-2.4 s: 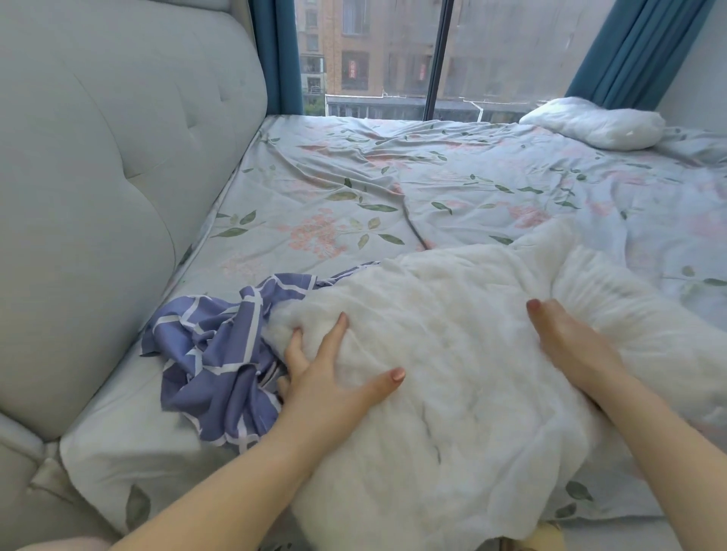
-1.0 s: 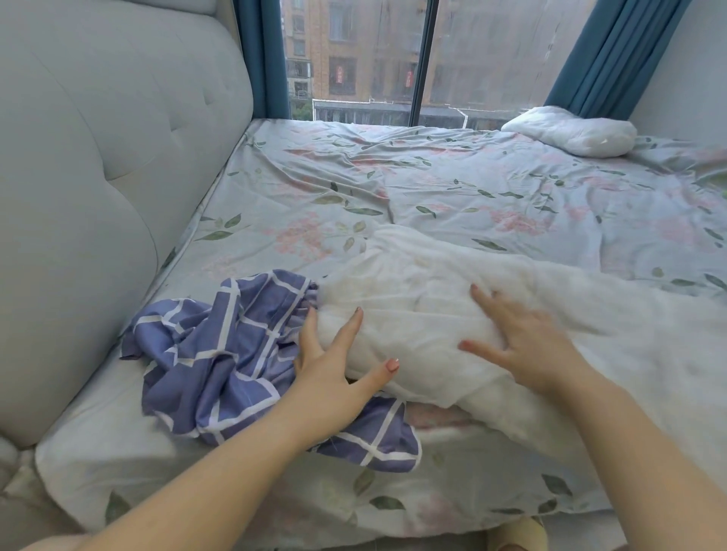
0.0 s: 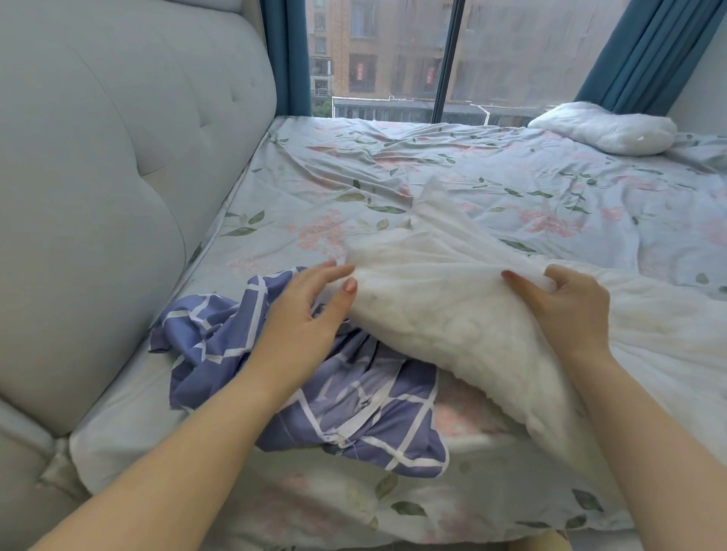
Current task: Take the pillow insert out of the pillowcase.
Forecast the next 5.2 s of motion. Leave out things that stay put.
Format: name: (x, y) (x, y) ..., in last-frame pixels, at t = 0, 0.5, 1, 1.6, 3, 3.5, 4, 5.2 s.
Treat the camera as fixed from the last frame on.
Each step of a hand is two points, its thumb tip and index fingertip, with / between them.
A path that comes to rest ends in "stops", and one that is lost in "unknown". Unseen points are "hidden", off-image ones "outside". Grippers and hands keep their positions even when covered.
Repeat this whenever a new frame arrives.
white pillow insert: (545, 341) (467, 314) (515, 337) stops
purple checked pillowcase: (312, 375) (303, 372) (311, 389) (322, 402) (339, 413) (353, 406) (365, 399) (362, 348)
left hand: (352, 279)/(359, 264) (285, 270)/(288, 271) (319, 315)/(298, 305) (329, 328)/(294, 325) (379, 330)/(359, 305) unknown
right hand: (509, 270)/(558, 300) (436, 230)/(451, 237) (378, 301)/(363, 297) (379, 333)/(364, 327) (388, 354)/(334, 337) unknown

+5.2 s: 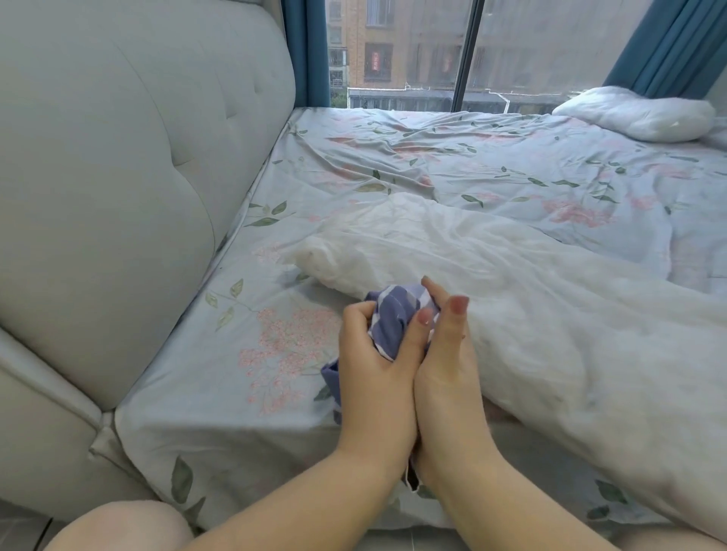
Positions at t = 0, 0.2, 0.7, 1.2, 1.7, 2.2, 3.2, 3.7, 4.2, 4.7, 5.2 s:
white pillow insert: (540, 324) (540, 324) (540, 324) (540, 324) (540, 324) (538, 298) (355, 335) (353, 333) (339, 334) stops
purple checked pillowcase: (392, 332) (411, 332) (385, 338) (409, 345) (458, 364) (614, 330) (587, 314) (517, 324) (565, 292) (611, 299) (649, 300)
left hand: (433, 309)/(408, 313) (444, 318)/(439, 318) (442, 304)/(412, 321) (418, 277)/(396, 313) (440, 283)/(461, 321) (541, 352)/(552, 405) (307, 280)/(276, 312) (410, 321)/(384, 278) (385, 306)/(378, 286) stops

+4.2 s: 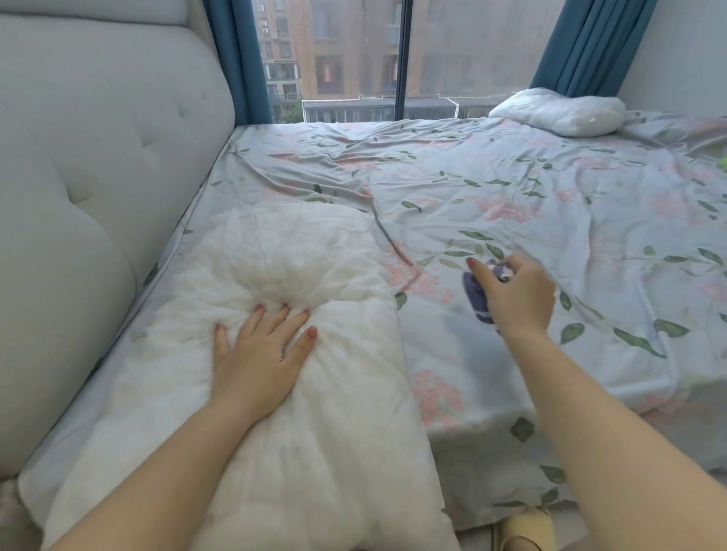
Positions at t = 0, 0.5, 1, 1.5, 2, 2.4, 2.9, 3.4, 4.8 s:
white pillow insert: (273, 358) (275, 354) (275, 354) (275, 354) (275, 354) (275, 354) (277, 368) (305, 343) (442, 315)
purple checked pillowcase: (483, 292) (535, 291) (561, 290) (568, 296) (593, 276) (577, 282) stops
left hand: (309, 326)/(307, 305) (313, 325)/(310, 304) (312, 326)/(310, 305) (319, 322)/(314, 304) (380, 297)/(374, 275) (352, 303)/(345, 275) (203, 315)/(153, 331) (218, 249)/(224, 248) (256, 335)/(251, 313)
right hand: (470, 257)/(490, 275) (511, 291)/(534, 282) (500, 263)/(531, 232) (514, 311)/(543, 298) (557, 283)/(597, 277) (443, 268)/(458, 245) (322, 304)/(369, 281) (343, 262)/(377, 227) (324, 380)/(332, 332)

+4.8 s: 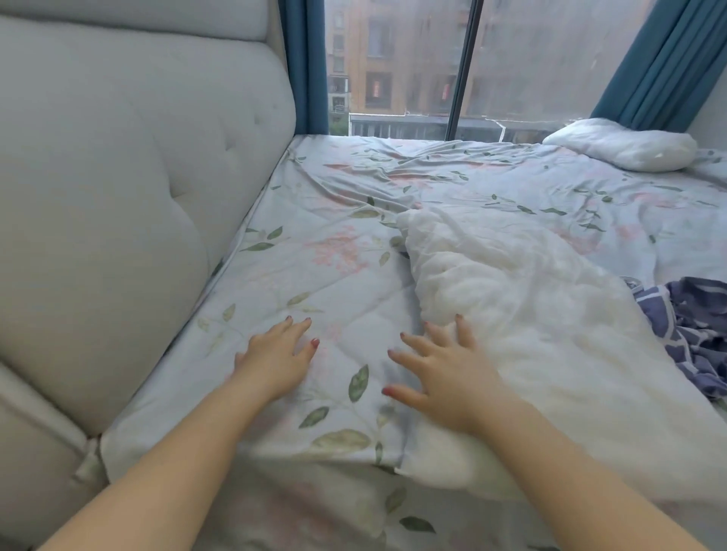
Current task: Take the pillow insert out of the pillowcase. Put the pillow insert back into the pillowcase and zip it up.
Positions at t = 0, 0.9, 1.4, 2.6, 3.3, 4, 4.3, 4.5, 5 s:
purple checked pillowcase: hidden hidden hidden hidden outside (339, 348) (338, 351) (345, 358) (346, 352)
left hand: (315, 336)/(309, 315) (300, 360)/(294, 338) (258, 382)/(249, 352) unknown
right hand: (383, 389)/(387, 343) (384, 352)/(388, 329) (338, 375)/(342, 339) unknown

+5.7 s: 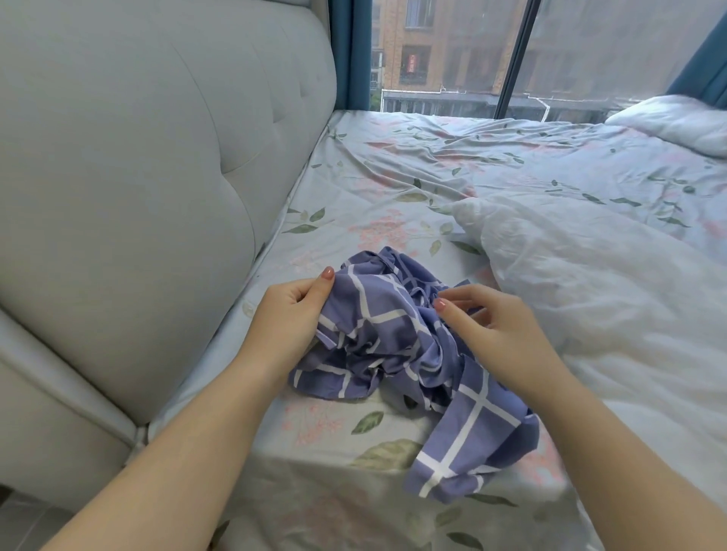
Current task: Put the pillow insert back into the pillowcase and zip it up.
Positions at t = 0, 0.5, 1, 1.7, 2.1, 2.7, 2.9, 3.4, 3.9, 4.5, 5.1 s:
purple checked pillowcase: (409, 358) (421, 371) (419, 377) (417, 380) (418, 379) (424, 372) (438, 376) (437, 370) (455, 381) (446, 411) (451, 413)
left hand: (327, 264)/(333, 309) (388, 290)/(410, 332) (388, 304)/(383, 310) (357, 269)/(395, 317) (374, 284)/(400, 317) (380, 283)/(418, 340) (407, 305)/(456, 401) (368, 285)/(412, 285) (387, 312)/(400, 396) (345, 339)/(340, 370) (393, 339)/(360, 402)
right hand: (437, 300)/(434, 301) (425, 304)/(410, 283) (418, 301)/(361, 341) (471, 267)/(418, 329) (443, 278)/(404, 307) (443, 284)/(431, 291) (449, 276)/(436, 279) (485, 268)/(464, 267) (504, 279)/(510, 262) (502, 303)/(500, 291) (502, 293)/(498, 293)

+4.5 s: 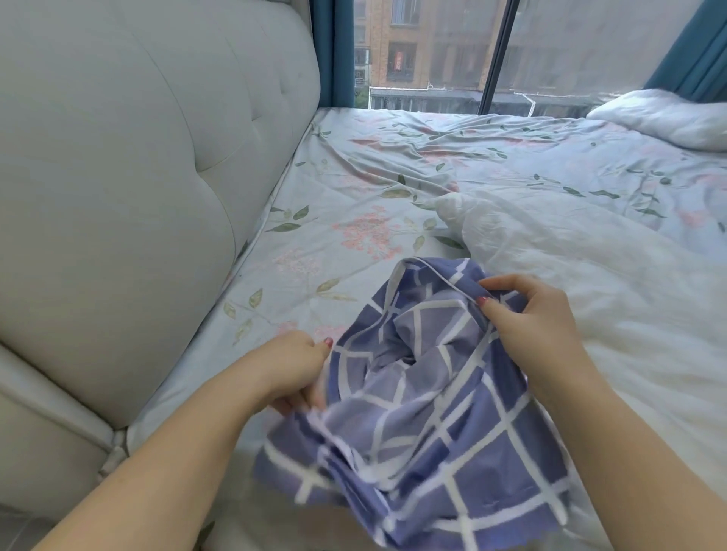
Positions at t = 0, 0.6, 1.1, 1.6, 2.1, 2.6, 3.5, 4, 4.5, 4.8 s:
purple checked pillowcase: (426, 403) (430, 405) (403, 389) (389, 384) (380, 390) (392, 364) (391, 369) (422, 365) (427, 362) (423, 367)
left hand: (325, 336)/(322, 367) (373, 334)/(341, 397) (307, 314)/(302, 322) (298, 316)/(303, 332) (271, 308)/(296, 359) (257, 311)/(246, 297) (261, 309)/(266, 284) (269, 293)/(264, 260) (271, 303)/(259, 302) (265, 307)/(254, 316)
right hand: (479, 295)/(476, 283) (478, 285)/(474, 285) (502, 281)/(497, 265) (515, 285)/(511, 256) (525, 289)/(525, 260) (526, 288)/(530, 257) (551, 313)/(550, 291) (665, 319)/(653, 279) (640, 306)/(657, 301) (645, 331)/(637, 329)

